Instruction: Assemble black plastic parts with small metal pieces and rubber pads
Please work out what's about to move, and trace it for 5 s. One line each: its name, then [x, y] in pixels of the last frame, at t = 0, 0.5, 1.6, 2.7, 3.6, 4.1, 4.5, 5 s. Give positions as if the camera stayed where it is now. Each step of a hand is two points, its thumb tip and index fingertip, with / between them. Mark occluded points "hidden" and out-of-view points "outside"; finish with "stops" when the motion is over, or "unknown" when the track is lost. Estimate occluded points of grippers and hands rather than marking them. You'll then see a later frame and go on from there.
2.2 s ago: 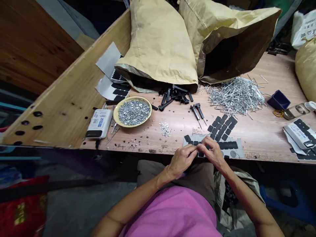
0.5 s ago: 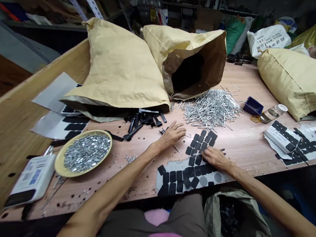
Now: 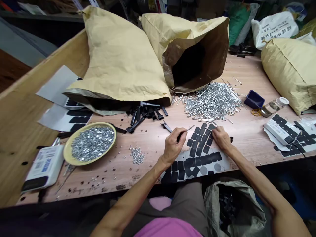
black plastic part with metal pin: [181, 136] [170, 155] [131, 175] [126, 173] [129, 190] [141, 183] [162, 183] [187, 188]
left hand: [185, 134]/[188, 134] [174, 155]/[177, 155] [135, 173]/[141, 166] [118, 178]/[133, 165] [131, 191]/[148, 178] [142, 185]/[156, 173] [164, 188]/[174, 176] [192, 190]/[197, 184]
right hand: [210, 137]/[208, 142] [207, 134]/[207, 140] [223, 193]/[223, 185] [131, 159]/[133, 162] [132, 187]/[142, 182] [144, 182]/[148, 179] [168, 183]/[169, 178] [196, 186]/[194, 183]

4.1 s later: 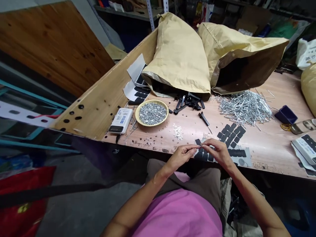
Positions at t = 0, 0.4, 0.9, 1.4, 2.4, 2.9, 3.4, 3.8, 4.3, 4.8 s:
black plastic part with metal pin: [194, 149] [209, 154] [225, 164] [223, 161] [225, 156] [235, 147] [248, 141] [249, 143] [247, 142] hidden
left hand: [199, 149]/[201, 147] [213, 155]/[215, 153] [229, 166]/[230, 165] [223, 163]/[226, 160] [233, 149]/[228, 149] [231, 146]/[229, 144] [201, 143]/[197, 135] [198, 142]/[194, 135] [198, 142]/[194, 135] [207, 129]/[212, 129]
right hand: [201, 147]/[199, 148] [217, 153]/[213, 152] [233, 164]/[228, 163] [233, 162]/[228, 162] [228, 157]/[221, 153] [236, 146]/[232, 146] [235, 136]/[233, 139] [235, 139]/[232, 142] [235, 138]/[234, 141] [247, 153]/[245, 155]

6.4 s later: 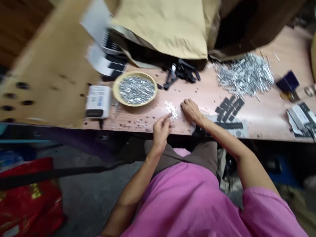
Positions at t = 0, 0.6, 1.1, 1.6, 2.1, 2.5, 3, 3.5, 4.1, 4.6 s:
black plastic part with metal pin: [166, 118] [194, 125] [199, 124] [202, 130] [204, 129] [208, 129] [210, 129] [214, 125] stops
left hand: [171, 120]/[173, 115] [200, 125]/[201, 122] [204, 128]/[205, 122] [206, 133]/[208, 127] [209, 131]/[212, 127] [209, 131]/[215, 130] [213, 130]/[217, 129] [214, 128]/[220, 125] [215, 125]/[220, 123] [223, 117]/[222, 117]
right hand: [185, 109]/[182, 110] [204, 117]/[206, 114] [207, 122]/[210, 119] [209, 128]/[205, 127] [211, 126]/[206, 125] [214, 127]/[209, 127] [219, 126]/[214, 127] [221, 121]/[218, 122] [223, 119]/[218, 117] [226, 123]/[221, 121]

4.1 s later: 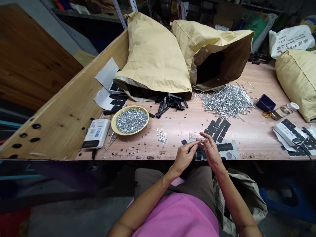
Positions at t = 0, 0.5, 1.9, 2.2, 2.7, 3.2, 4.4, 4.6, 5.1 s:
black plastic part with metal pin: [197, 144] [198, 144] [241, 132] [241, 131] [232, 142] [239, 141] hidden hidden hidden
left hand: [197, 146]/[202, 143] [202, 137]/[203, 137] [183, 144]/[178, 136] [183, 144]/[178, 136] [183, 143]/[179, 135] [183, 144]/[180, 135] [183, 144]/[181, 136] [181, 137]/[182, 130] [164, 112]/[164, 110]
right hand: [203, 139]/[200, 138] [207, 142]/[204, 140] [222, 131]/[219, 135] [221, 129]/[218, 134] [216, 136]/[216, 139] [225, 131]/[221, 136] [248, 182]/[246, 179] [229, 148]/[226, 149] [182, 105]/[183, 107]

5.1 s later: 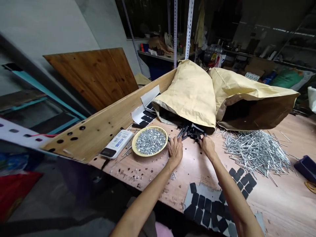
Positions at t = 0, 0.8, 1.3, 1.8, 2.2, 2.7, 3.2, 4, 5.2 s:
bunch of black plastic parts: [190, 133] [199, 160] [202, 165] [186, 144] [182, 142] [177, 140] [176, 143] [187, 139] [213, 176]
left hand: [180, 142]/[182, 139] [201, 158]/[196, 160] [194, 162]/[200, 157] [196, 143]/[196, 146] [192, 142]/[192, 141] [187, 139]/[186, 137] [184, 140]/[183, 139] [189, 141]/[192, 141] [220, 185]/[218, 170]
right hand: [200, 140]/[200, 142] [197, 166]/[199, 157] [204, 160]/[202, 154] [202, 143]/[204, 142] [201, 129]/[199, 129] [190, 138]/[190, 141] [185, 127]/[186, 124] [196, 143]/[201, 142] [218, 184]/[219, 176]

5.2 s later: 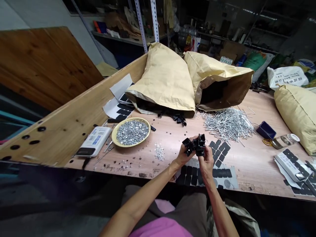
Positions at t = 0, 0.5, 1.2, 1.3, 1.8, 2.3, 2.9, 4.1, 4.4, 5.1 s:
bunch of black plastic parts: [195, 145] [187, 140] [182, 137] [185, 138] [187, 138] [190, 140] [189, 142] [190, 141] [192, 141] [199, 148]
left hand: [200, 151]/[198, 140] [198, 146]/[195, 143] [192, 140]/[189, 140] [195, 142]/[193, 141] [196, 144]/[195, 142] [193, 145]/[191, 142] [199, 146]/[197, 144] [196, 146]/[193, 144] [194, 146]/[193, 142] [195, 149]/[198, 146]
right hand: [199, 152]/[200, 146] [195, 150]/[193, 143] [214, 135]/[210, 135] [215, 135]/[211, 135] [217, 135]/[213, 134] [206, 139]/[204, 142] [213, 132]/[212, 134] [217, 131]/[213, 130] [215, 130]/[213, 130] [208, 139]/[201, 139]

